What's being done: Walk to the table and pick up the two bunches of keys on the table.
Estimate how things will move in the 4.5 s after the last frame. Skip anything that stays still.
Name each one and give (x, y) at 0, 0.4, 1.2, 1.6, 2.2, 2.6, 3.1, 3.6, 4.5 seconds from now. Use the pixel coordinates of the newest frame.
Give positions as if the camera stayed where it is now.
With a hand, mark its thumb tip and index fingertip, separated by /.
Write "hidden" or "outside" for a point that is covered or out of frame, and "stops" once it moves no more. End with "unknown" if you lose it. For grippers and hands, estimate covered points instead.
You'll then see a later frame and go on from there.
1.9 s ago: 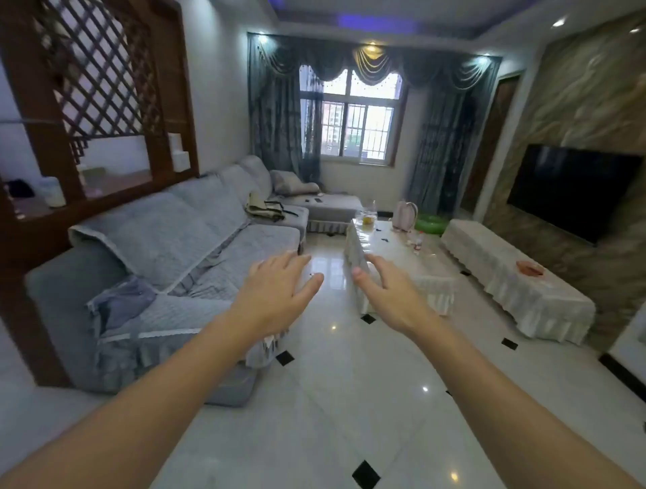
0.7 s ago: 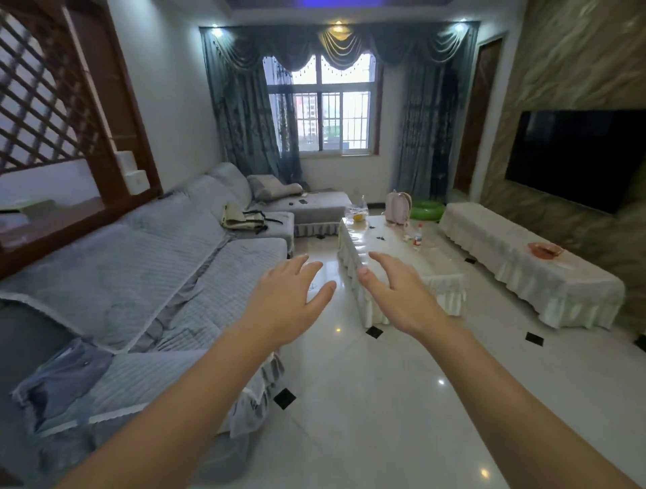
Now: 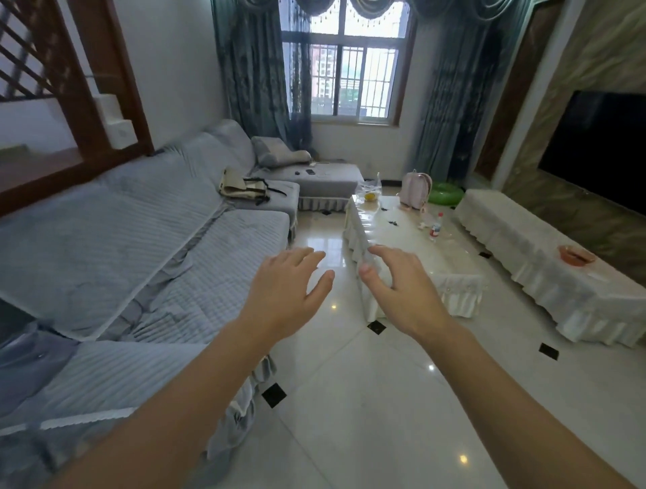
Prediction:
left hand: (328, 271)/(322, 253) (312, 221)/(309, 208) (345, 177)/(339, 171) (346, 169)/(339, 163) (339, 150)/(337, 146) (331, 145)/(328, 143) (337, 140)/(333, 139) (349, 136)/(345, 135) (359, 133)/(360, 132)
right hand: (364, 262)/(369, 243) (336, 211)/(345, 198) (362, 169)/(366, 166) (361, 162)/(364, 159) (349, 147)/(354, 146) (342, 143)/(347, 142) (345, 138)/(347, 138) (354, 135)/(356, 135) (366, 134)/(370, 136)

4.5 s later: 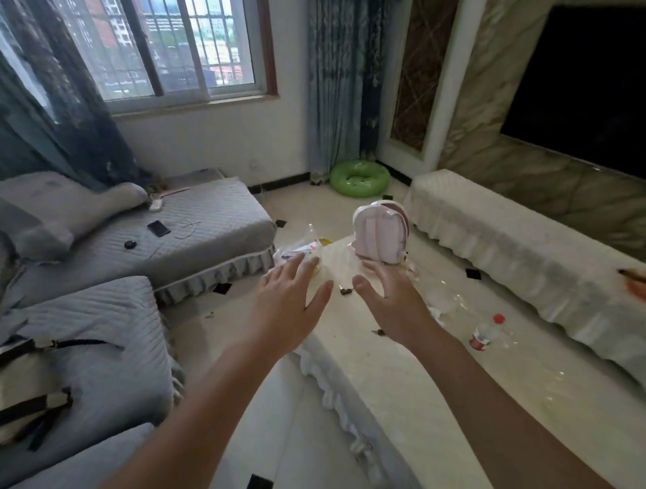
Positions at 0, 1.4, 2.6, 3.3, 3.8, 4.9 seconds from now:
left hand: (328, 282)/(316, 255) (362, 198)/(361, 190) (357, 252)/(359, 251) (349, 317)/(351, 315) (359, 304)/(360, 303) (343, 297)/(348, 294)
right hand: (356, 274)/(361, 259) (381, 196)/(390, 198) (375, 259)/(385, 268) (364, 322)/(373, 328) (372, 308)/(382, 313) (373, 331)/(385, 323)

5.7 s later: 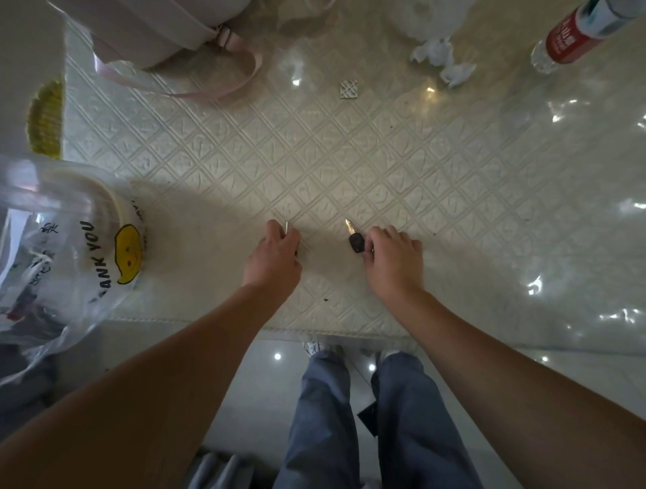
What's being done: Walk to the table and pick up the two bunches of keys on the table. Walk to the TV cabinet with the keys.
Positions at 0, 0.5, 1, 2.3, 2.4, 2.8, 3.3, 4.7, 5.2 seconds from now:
small bunch of black-headed keys: (286, 231) (319, 263) (369, 277) hidden hidden hidden hidden hidden hidden
bunch of black-headed keys with metal ring: (358, 241) (376, 266) (411, 272) hidden hidden hidden hidden hidden hidden
left hand: (291, 261)/(292, 249) (316, 263)/(316, 257) (360, 272)/(362, 260) unknown
right hand: (368, 250)/(368, 247) (371, 274)/(383, 276) (403, 276)/(419, 265) unknown

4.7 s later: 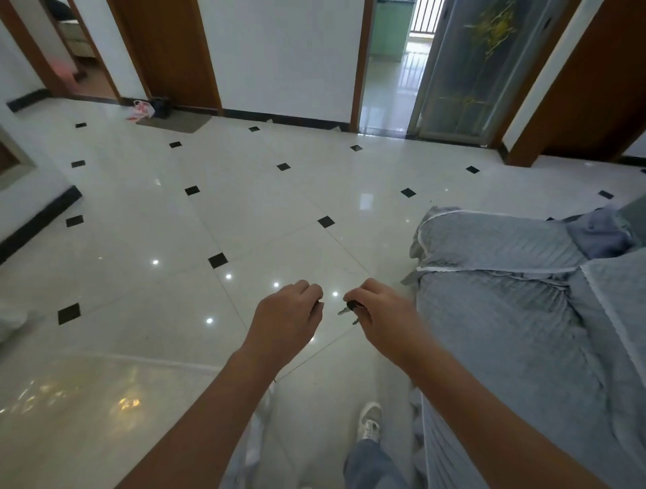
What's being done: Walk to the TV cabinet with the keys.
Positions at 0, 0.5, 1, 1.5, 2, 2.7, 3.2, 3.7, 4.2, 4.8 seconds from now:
small bunch of black-headed keys: (318, 305) (352, 224) (334, 193) (291, 149) (224, 138) (172, 127) (103, 150) (11, 157) outside outside
bunch of black-headed keys with metal ring: (352, 307) (382, 222) (363, 192) (314, 148) (247, 133) (190, 122) (121, 138) (32, 140) outside outside
left hand: (316, 302)/(313, 304) (352, 222)/(352, 221) (334, 193)/(335, 190) (291, 150)/(291, 148) (224, 137)/(224, 136) (173, 127)/(172, 125) (104, 148)/(101, 147) (13, 156)/(10, 154) outside outside
right hand: (354, 305)/(345, 298) (383, 220)/(377, 215) (363, 191)/(357, 187) (314, 148)/(308, 145) (246, 132)/(240, 131) (190, 121)/(183, 121) (121, 138)/(111, 139) (33, 140)/(20, 140) outside outside

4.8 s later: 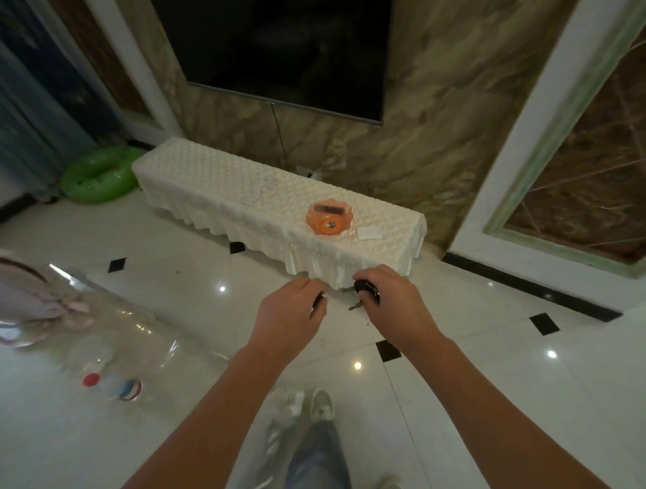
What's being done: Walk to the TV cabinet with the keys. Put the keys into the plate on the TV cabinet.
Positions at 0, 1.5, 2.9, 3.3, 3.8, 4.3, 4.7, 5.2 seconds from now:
small bunch of black-headed keys: (318, 299) (306, 149) (307, 156) (310, 174) (317, 202) (322, 215) stops
bunch of black-headed keys with metal ring: (364, 289) (328, 151) (332, 154) (335, 177) (335, 199) (340, 212) (336, 212) (330, 215)
left hand: (321, 298)/(323, 293) (309, 149)/(310, 148) (309, 155)/(311, 155) (313, 173)/(314, 173) (318, 202)/(320, 201) (324, 214)/(324, 214) (323, 211)/(322, 212) (318, 214)/(317, 215)
right hand: (360, 292)/(353, 278) (328, 153)/(320, 146) (331, 154)/(330, 151) (334, 177)/(333, 175) (334, 199)/(333, 197) (338, 212)/(338, 210) (334, 213)/(333, 210) (330, 216)/(332, 213)

